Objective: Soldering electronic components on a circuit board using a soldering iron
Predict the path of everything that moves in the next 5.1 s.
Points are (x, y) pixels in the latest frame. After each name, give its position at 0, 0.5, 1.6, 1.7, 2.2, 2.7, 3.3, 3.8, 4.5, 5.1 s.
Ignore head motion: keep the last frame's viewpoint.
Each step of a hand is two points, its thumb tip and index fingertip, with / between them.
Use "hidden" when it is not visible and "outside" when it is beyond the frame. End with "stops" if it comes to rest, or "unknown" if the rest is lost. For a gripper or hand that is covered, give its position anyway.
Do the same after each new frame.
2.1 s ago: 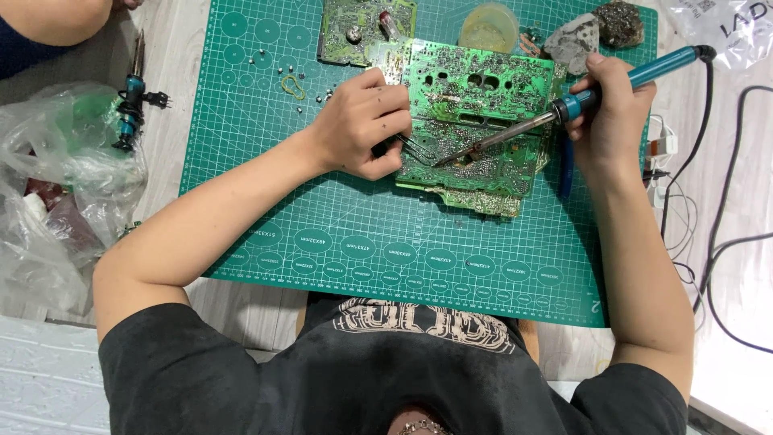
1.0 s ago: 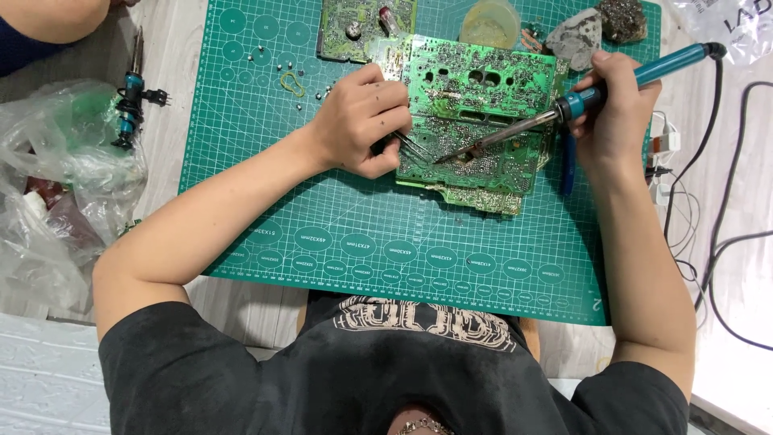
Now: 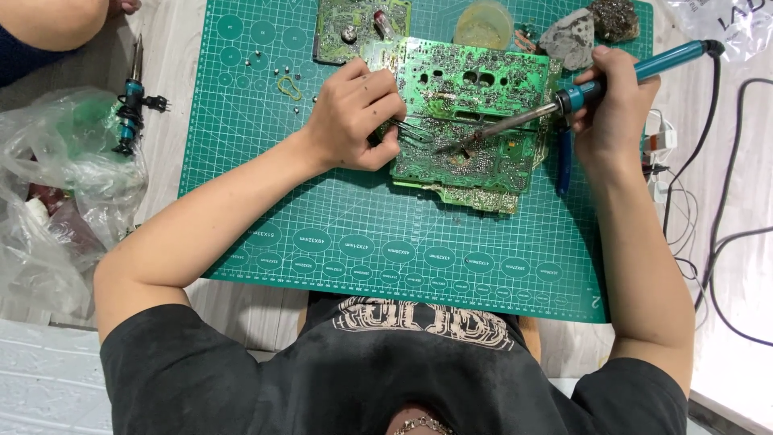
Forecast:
teal-handled soldering iron: (572, 99) (571, 100) (568, 101) (568, 100) (573, 99) (574, 97) (572, 97) (572, 97) (578, 93) (586, 85)
black curved tweezers: (403, 128) (404, 130) (405, 130) (406, 130) (405, 129) (406, 129) (404, 128) (404, 128) (403, 122) (403, 107)
left hand: (393, 124)/(394, 118) (396, 126)/(395, 119) (397, 126)/(396, 120) (396, 128)/(395, 120) (397, 128)/(396, 120) (398, 126)/(397, 118) (396, 126)/(395, 120) (396, 125)/(395, 118) (396, 120)/(393, 113) (395, 107)/(393, 100)
right hand: (610, 49)/(597, 62) (608, 51)/(597, 68) (603, 54)/(590, 65) (601, 54)/(586, 65) (610, 53)/(596, 57) (611, 50)/(599, 58) (609, 50)/(598, 64) (610, 49)/(597, 57) (616, 46)/(607, 58) (628, 43)/(619, 62)

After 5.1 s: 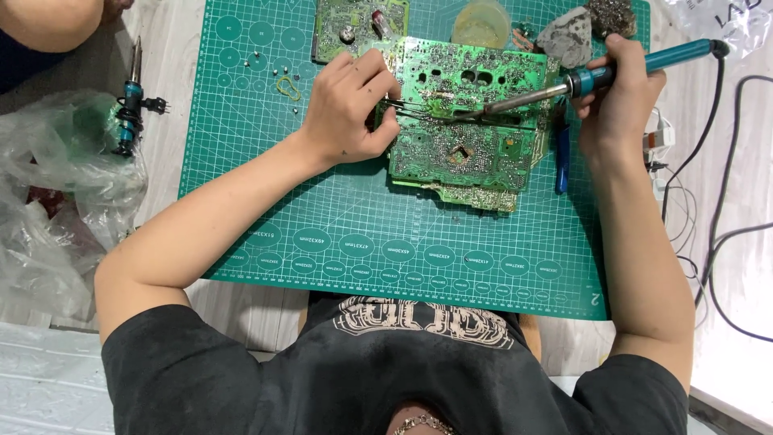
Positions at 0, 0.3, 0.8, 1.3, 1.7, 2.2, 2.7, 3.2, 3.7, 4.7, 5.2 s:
teal-handled soldering iron: (581, 82) (580, 83) (580, 80) (580, 83) (579, 77) (579, 78) (577, 78) (585, 74) (590, 73) (594, 75) (602, 76)
right hand: (622, 40)/(613, 59) (621, 40)/(606, 63) (620, 38)/(605, 63) (616, 43)/(604, 65) (619, 41)/(604, 60) (618, 40)/(602, 62) (618, 40)/(601, 61) (625, 40)/(611, 59) (630, 40)/(615, 61) (637, 39)/(621, 64) (646, 38)/(631, 63)

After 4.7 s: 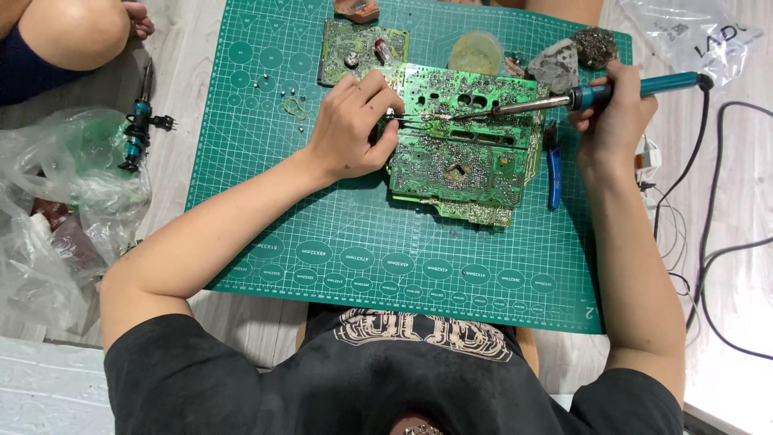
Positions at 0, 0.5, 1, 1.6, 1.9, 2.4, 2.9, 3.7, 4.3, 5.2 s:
teal-handled soldering iron: (582, 97) (590, 98) (602, 96) (606, 96) (609, 99) (614, 102) (618, 100) (578, 105) stops
right hand: (620, 64)/(606, 86) (629, 63)/(616, 86) (638, 64)/(630, 87) (645, 65)/(633, 88) (649, 64)/(637, 89) (661, 63)/(646, 90) (676, 62)/(652, 89) (617, 71)/(603, 94) stops

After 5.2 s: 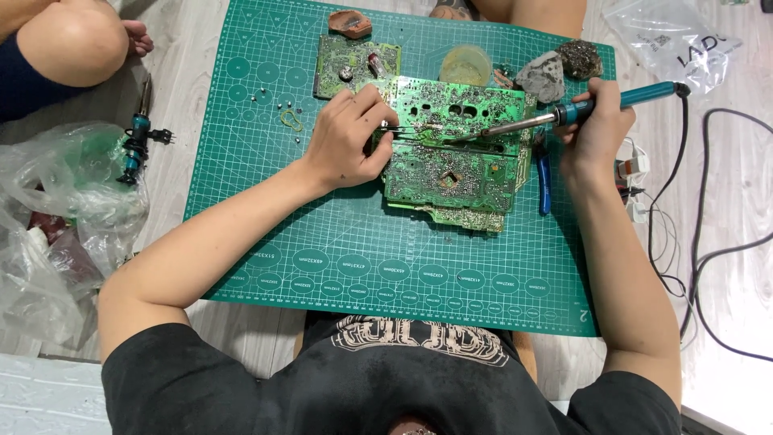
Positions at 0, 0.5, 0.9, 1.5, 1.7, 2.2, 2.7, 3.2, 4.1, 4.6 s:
teal-handled soldering iron: (568, 114) (569, 113) (564, 114) (561, 115) (559, 113) (553, 115) stops
right hand: (601, 82)/(588, 101) (603, 81)/(593, 100) (601, 81)/(587, 101) (597, 79)/(583, 99) (594, 79)/(581, 99) (584, 79)/(586, 99) (584, 78)/(567, 105) (584, 77)/(573, 101) (585, 76)/(567, 106) (585, 79)/(566, 103)

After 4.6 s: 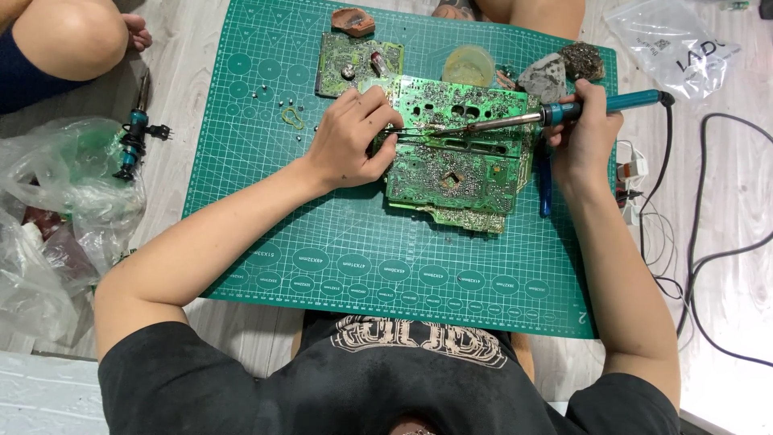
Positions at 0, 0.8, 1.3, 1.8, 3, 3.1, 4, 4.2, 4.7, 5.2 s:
right hand: (585, 81)/(567, 105) (579, 83)/(570, 105) (577, 84)/(565, 106) (575, 85)/(561, 107) (575, 87)/(558, 108) (572, 89)/(558, 109) (585, 86)/(580, 107) (587, 86)/(590, 103) (592, 83)/(592, 103) (595, 88)/(584, 104)

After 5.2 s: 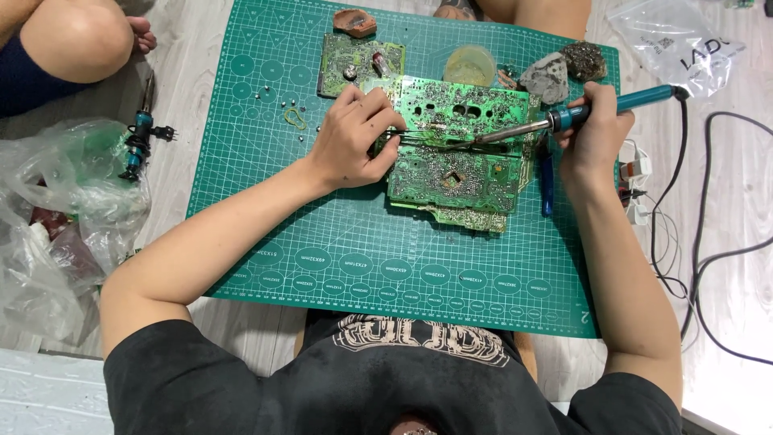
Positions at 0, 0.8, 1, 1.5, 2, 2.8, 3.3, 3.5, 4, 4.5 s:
right hand: (597, 86)/(587, 102) (600, 86)/(592, 101) (598, 84)/(588, 101) (597, 86)/(584, 101) (594, 84)/(585, 100) (588, 79)/(573, 107) (587, 80)/(571, 105) (589, 81)/(575, 106) (591, 78)/(580, 105) (601, 78)/(590, 102)

